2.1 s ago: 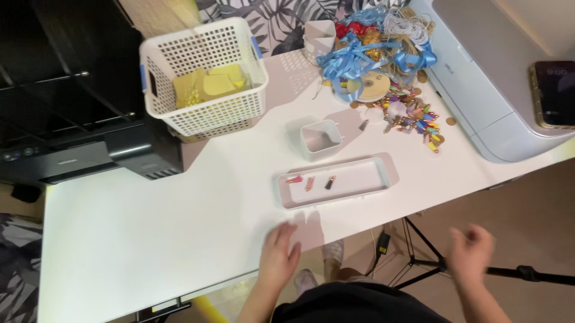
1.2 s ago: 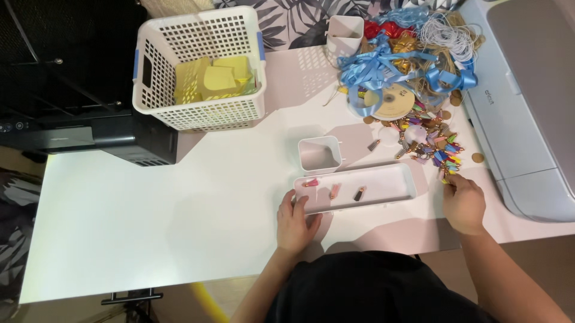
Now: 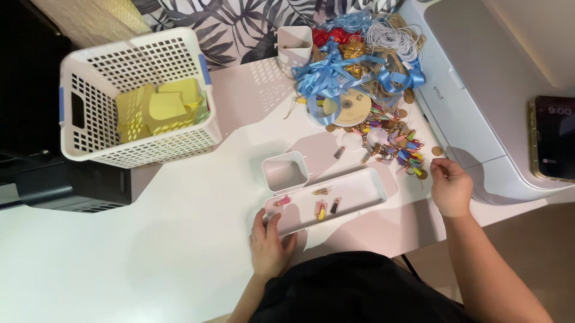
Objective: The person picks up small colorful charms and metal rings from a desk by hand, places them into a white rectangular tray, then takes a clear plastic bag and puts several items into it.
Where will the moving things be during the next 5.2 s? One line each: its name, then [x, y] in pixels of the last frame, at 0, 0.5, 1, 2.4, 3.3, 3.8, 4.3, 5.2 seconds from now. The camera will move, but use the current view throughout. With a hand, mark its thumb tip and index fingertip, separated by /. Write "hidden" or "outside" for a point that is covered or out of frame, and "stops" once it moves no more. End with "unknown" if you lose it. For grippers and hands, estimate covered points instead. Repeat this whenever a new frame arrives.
small bunch of blue and colored tassel charms: [412, 161] [404, 157] [411, 153] [303, 199] stops
yellow-green tassel charm: hidden hidden hidden [405, 182] [388, 168] [330, 194] [308, 213] [328, 195]
right hand: [436, 167]/[433, 163] [407, 169]/[401, 151] [412, 158]/[416, 155] [343, 192]/[338, 186] [394, 169]/[391, 165] [342, 195]/[336, 189] [313, 216]/[305, 207] [373, 151]/[377, 140]

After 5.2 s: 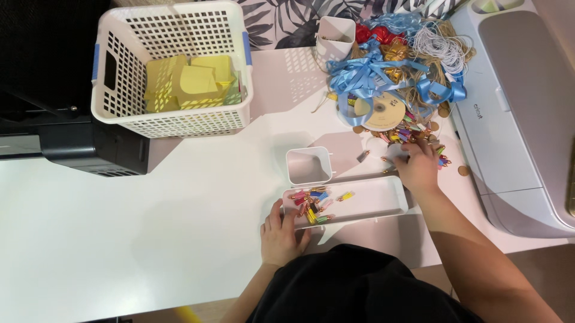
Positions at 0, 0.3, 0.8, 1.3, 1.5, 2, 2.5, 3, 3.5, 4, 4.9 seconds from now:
cream ribbon spool: [382, 110] [382, 110] [382, 110] [382, 110] [382, 110] [382, 110] [382, 110] [365, 94] [318, 123] stops
yellow-green tassel charm: [346, 196] [346, 196] [346, 196] [346, 196] [341, 203] [329, 206] stops
bunch of mint and red tassel charms: hidden hidden hidden hidden hidden hidden hidden hidden hidden [403, 146] [368, 187]
right hand: [397, 159]/[402, 148] [392, 169]/[397, 157] [405, 162]/[408, 155] [351, 194]/[350, 186] [333, 206]/[333, 199] [407, 146]/[409, 136] [379, 135]/[382, 121] [372, 113]/[370, 106] [358, 126]/[356, 108] [403, 141]/[402, 132] [369, 175]/[359, 177]

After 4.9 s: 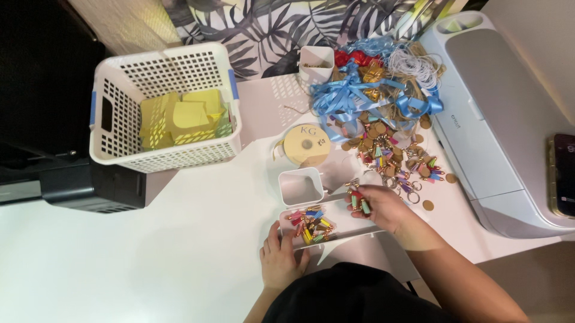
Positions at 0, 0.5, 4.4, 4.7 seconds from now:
bunch of mint and red tassel charms: [359, 202] [327, 227] hidden hidden
right hand: [359, 190]/[350, 193] [342, 212]/[339, 203] outside outside

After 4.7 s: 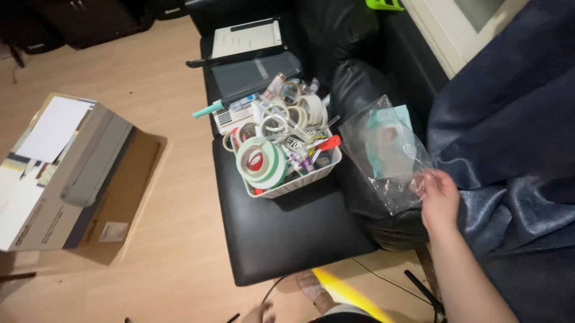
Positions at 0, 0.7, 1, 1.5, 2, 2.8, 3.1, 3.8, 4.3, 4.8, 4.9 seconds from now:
large clear plastic bag: [386, 154] [277, 231] [253, 265] [229, 277] [255, 304] [252, 281] [252, 283] [253, 304] [240, 313] [238, 307] [232, 303]
stack of narrow clear plastic bags: [388, 151] [290, 224] [248, 253] [200, 301] [200, 320] [208, 300] [212, 304] [204, 317] outside stops
left hand: [274, 321]/[270, 304] [277, 263]/[265, 242] [233, 275]/[233, 263] outside/[189, 310] outside outside/[180, 306] outside/[180, 302] outside/[170, 310] outside outside outside
right hand: [427, 175]/[428, 170] [343, 239]/[337, 248] [342, 223]/[333, 227] [297, 226]/[296, 223] [341, 294]/[319, 292] [362, 240]/[348, 232] [350, 217]/[346, 213] [361, 290]/[325, 285] outside/[305, 310] [300, 263]/[297, 278] [298, 267]/[301, 268]

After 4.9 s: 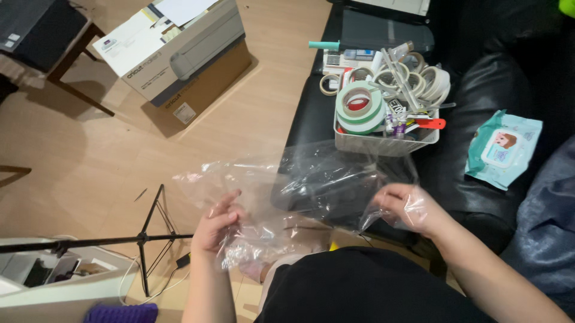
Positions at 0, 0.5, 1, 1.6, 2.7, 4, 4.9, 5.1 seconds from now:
large clear plastic bag: [301, 199] [341, 191] [382, 209] [458, 219] [467, 59] hidden hidden hidden
stack of narrow clear plastic bags: [261, 205] [291, 193] [325, 200] [431, 216] [500, 200] outside outside outside
left hand: [236, 216]/[238, 192] [250, 201]/[256, 174] [290, 202]/[298, 179] [408, 187]/[410, 174] [421, 114]/[397, 125] outside outside outside
right hand: [374, 200]/[372, 204] [405, 218]/[373, 188] [345, 200]/[344, 196] [456, 220]/[451, 221] [512, 234]/[506, 232] outside outside outside

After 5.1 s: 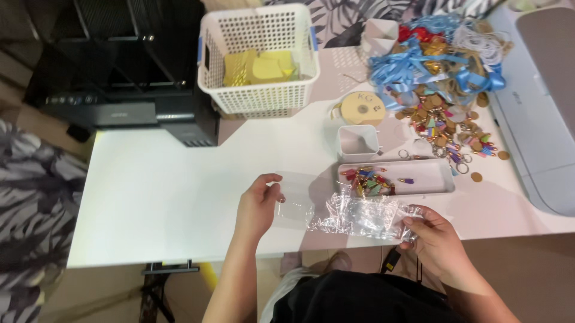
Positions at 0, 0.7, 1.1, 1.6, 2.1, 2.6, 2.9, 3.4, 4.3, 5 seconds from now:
stack of narrow clear plastic bags: [350, 214] [252, 192] [252, 200] [243, 198] [251, 200] [253, 198] [259, 198] [251, 178] stops
single narrow clear plastic bag: hidden hidden hidden hidden [316, 153] [319, 173] [425, 138] [376, 180] [418, 163] [430, 168]
left hand: [272, 187]/[281, 182] [194, 202]/[198, 203] [188, 201]/[185, 196] [264, 243]/[263, 217] [262, 241]/[261, 215] [264, 241]/[252, 212] [262, 240]/[254, 213] [271, 203]/[269, 180] [395, 188]/[403, 172] [396, 194]/[402, 171]
right hand: [407, 220]/[405, 213] [354, 211]/[353, 211] [330, 219]/[329, 213] [287, 196]/[285, 183] [337, 144]/[338, 146] [357, 151]/[359, 153] [450, 138]/[440, 138] [379, 175]/[384, 181] [410, 186]/[409, 177] [464, 160]/[461, 158]

